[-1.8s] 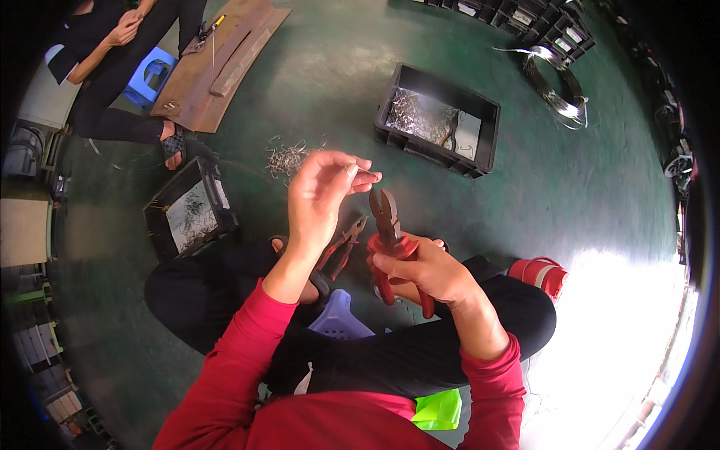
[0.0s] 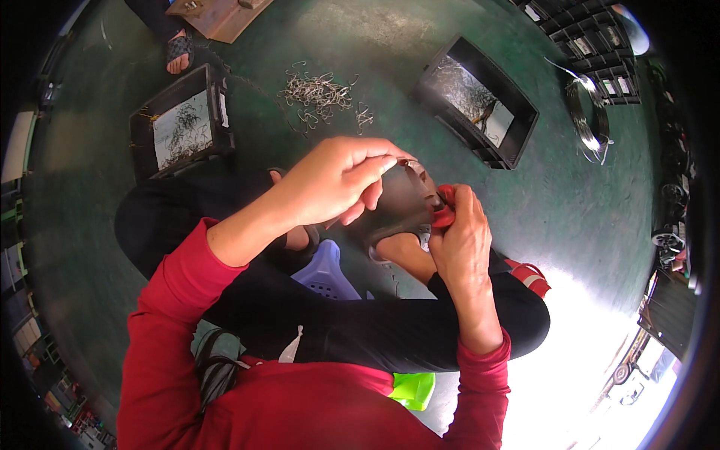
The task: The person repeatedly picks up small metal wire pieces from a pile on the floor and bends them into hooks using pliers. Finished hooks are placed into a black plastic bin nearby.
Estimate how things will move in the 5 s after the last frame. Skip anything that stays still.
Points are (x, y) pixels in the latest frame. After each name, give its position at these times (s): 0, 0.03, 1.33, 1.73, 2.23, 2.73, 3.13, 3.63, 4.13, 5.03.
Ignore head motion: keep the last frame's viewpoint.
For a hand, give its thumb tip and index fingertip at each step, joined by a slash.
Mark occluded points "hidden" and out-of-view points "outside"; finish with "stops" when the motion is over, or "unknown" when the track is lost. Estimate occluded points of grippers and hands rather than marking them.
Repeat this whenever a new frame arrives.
red-handled pliers: (439, 210) (439, 211) (441, 182) (444, 180) (444, 178) (446, 181) (455, 185) (456, 188) (455, 185) (434, 213)
red and black pliers: hidden hidden (378, 150) (396, 154) (392, 165) (390, 164) (392, 173) (391, 178) (390, 171) (341, 209)
small metal wire hook: (403, 161) (404, 160) (437, 122) (447, 121) (444, 122) (440, 121) (437, 127) (439, 128) (440, 126) (403, 157)
left hand: (391, 160)/(409, 164) (391, 157)/(408, 162) (382, 171)/(382, 154) (392, 182)/(395, 153) (387, 195)/(391, 173) (387, 196)/(388, 176) (388, 205)/(390, 199) (388, 210)/(401, 197) (384, 205)/(385, 178) (391, 163)/(407, 152)
right hand: (436, 203)/(447, 195) (436, 204)/(447, 196) (420, 180)/(422, 198) (423, 178)/(427, 200) (430, 177)/(447, 187) (431, 180)/(445, 187) (442, 186)/(459, 186) (446, 189)/(462, 183) (439, 184)/(450, 190) (415, 226)/(422, 220)

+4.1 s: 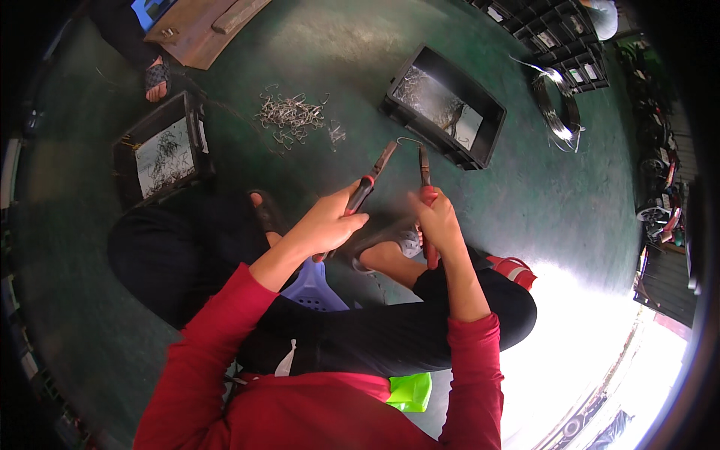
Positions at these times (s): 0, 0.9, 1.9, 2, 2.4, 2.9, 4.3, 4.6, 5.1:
red-handled pliers: (428, 193) (408, 222) (402, 229) (404, 231) (407, 230) (407, 230) (398, 221) (379, 235) (384, 235)
red and black pliers: (364, 187) (341, 179) stops
small metal wire hook: (408, 139) (373, 173) (365, 183) (366, 184) (372, 186) (374, 190) (351, 157) (354, 154) (367, 168)
left hand: (361, 220)/(360, 194) (362, 179)/(377, 168) (354, 184)/(373, 183) (355, 185)/(374, 185) (362, 194)/(369, 191) (356, 202)/(363, 204) (350, 161)/(363, 160) (355, 160)/(372, 154) (356, 165)/(374, 153)
right hand: (412, 195)/(424, 199) (391, 236)/(398, 230) (385, 247)/(387, 234) (386, 247)/(390, 238) (382, 246)/(396, 237) (381, 240)/(399, 231) (376, 233)/(376, 223) (366, 247)/(341, 239) (368, 247)/(349, 248)

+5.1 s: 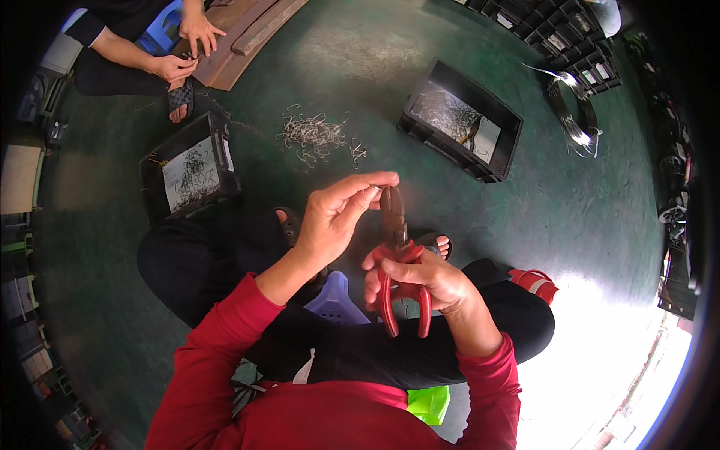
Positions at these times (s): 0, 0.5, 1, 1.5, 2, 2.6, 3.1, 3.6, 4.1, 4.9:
red-handled pliers: (399, 251) (406, 245) (418, 246) (422, 237) (414, 244) (417, 245) (418, 244) (446, 248) (438, 257) (440, 245)
small metal wire hook: (381, 187) (383, 193) (383, 200) (385, 198) (383, 195) (386, 201) (387, 202) hidden hidden hidden
left hand: (370, 185)/(387, 172) (370, 192)/(380, 192) (369, 205)/(385, 203) (373, 203)/(389, 197) (372, 197)/(397, 196) (378, 206)/(402, 204) (380, 207)/(404, 203) (443, 128)/(435, 126) (346, 141)/(344, 140) (392, 136)/(390, 138)
right hand: (383, 262)/(366, 263) (385, 259)/(394, 252) (398, 251)/(413, 243) (425, 240)/(428, 224) (393, 258)/(400, 247) (396, 251)/(411, 244) (398, 248)/(410, 237) (451, 262)/(461, 244) (446, 263)/(450, 246) (435, 251)/(445, 238)

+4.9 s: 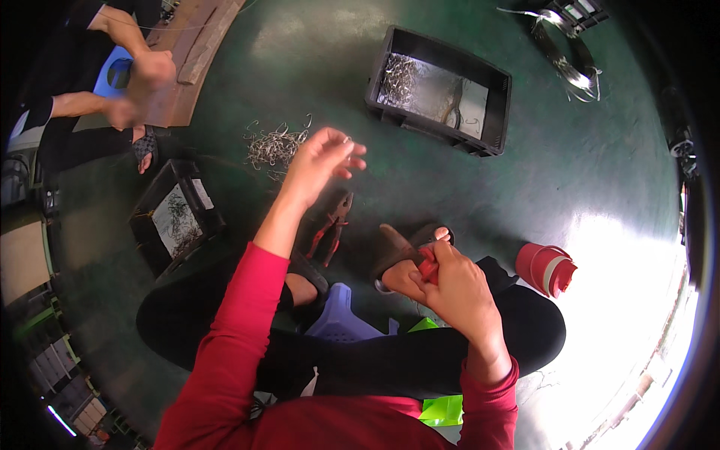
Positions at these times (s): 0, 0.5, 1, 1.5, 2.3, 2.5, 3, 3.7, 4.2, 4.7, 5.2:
red-handled pliers: (425, 265) (411, 268) (407, 277) (408, 273) (415, 273) (415, 274) (412, 270) (378, 295) (385, 287) (410, 260) (413, 272)
small metal wire hook: (348, 141) (359, 219) (355, 235) (358, 231) (373, 236) (375, 238) (375, 234) (323, 207) (338, 224) (357, 219) (351, 185)
left hand: (348, 143)/(348, 145) (345, 224)/(358, 209) (339, 246)/(356, 237) (341, 242)/(361, 236) (345, 256)/(369, 246) (347, 257)/(370, 245) (350, 256)/(370, 241) (314, 216)/(333, 202) (303, 226)/(334, 199) (335, 235)/(343, 226) (350, 182)/(353, 180)
right hand: (419, 274)/(431, 255) (393, 294)/(405, 272) (382, 299)/(398, 278) (384, 292)/(401, 273) (386, 275)/(402, 268) (387, 269)/(406, 266) (389, 258)/(407, 256) (361, 316)/(352, 305) (360, 303)/(362, 296) (393, 265)/(410, 252) (416, 278)/(430, 264)

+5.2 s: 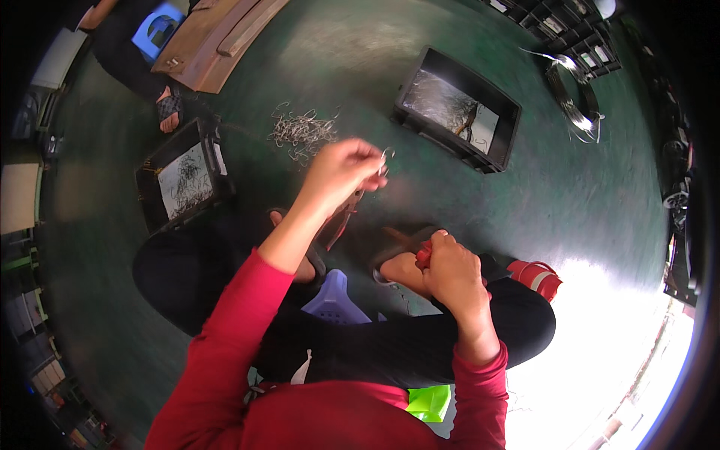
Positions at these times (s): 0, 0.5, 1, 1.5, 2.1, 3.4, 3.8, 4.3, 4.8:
red-handled pliers: (422, 252) (426, 261) (419, 260) (431, 246) (408, 255) (411, 252) (408, 252) (416, 250) (417, 248)
small metal wire hook: hidden hidden hidden (385, 131) (367, 202) (372, 209) (373, 208) (380, 209) (383, 209)
left hand: (386, 155)/(386, 157) (364, 113)/(364, 117) (350, 146)/(343, 145) (380, 130)/(382, 132) (360, 209)/(373, 207) (353, 216)/(377, 210) (353, 215)/(378, 210) (359, 220)/(379, 211) (358, 225)/(374, 214)
right hand: (424, 257)/(437, 246) (431, 264)/(439, 253) (428, 262)/(431, 253) (431, 255)/(443, 240) (388, 271)/(398, 262) (385, 265)/(396, 258) (383, 268)/(389, 262) (390, 258)/(401, 251) (388, 252)/(406, 243)

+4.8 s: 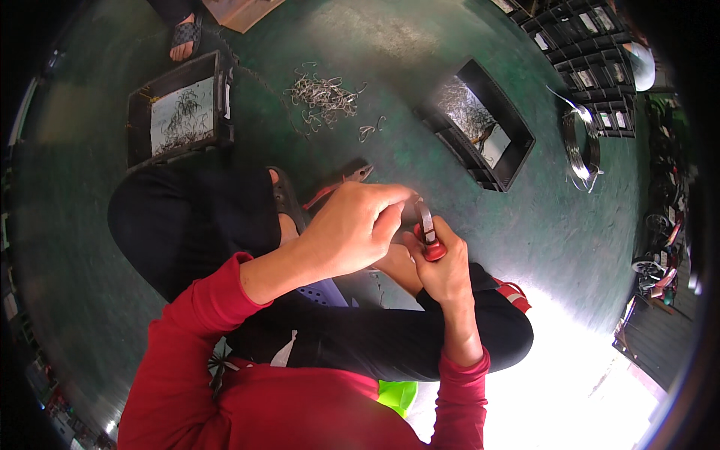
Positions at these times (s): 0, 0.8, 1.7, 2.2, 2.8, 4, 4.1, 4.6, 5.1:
red-handled pliers: (432, 244) (431, 238) (414, 246) (420, 238) (421, 238) (439, 239) (442, 237) (428, 239) (429, 243)
small metal wire hook: (413, 198) (414, 194) (404, 174) (406, 178) (413, 176) (406, 192) stops
left hand: (391, 208)/(409, 201) (396, 203)/(408, 197) (401, 171)/(417, 160) (395, 179)/(401, 174) (402, 181)/(409, 173) (397, 194)/(414, 196) (398, 193)/(415, 195) (398, 187)/(421, 193) (400, 195)/(421, 196)
right hand: (403, 241)/(422, 237) (407, 236)/(425, 227) (392, 253)/(389, 250) (397, 242)/(411, 238) (399, 240)/(409, 236) (441, 239)/(451, 227) (442, 238)/(454, 225) (408, 252)/(413, 243) (409, 252)/(416, 245)

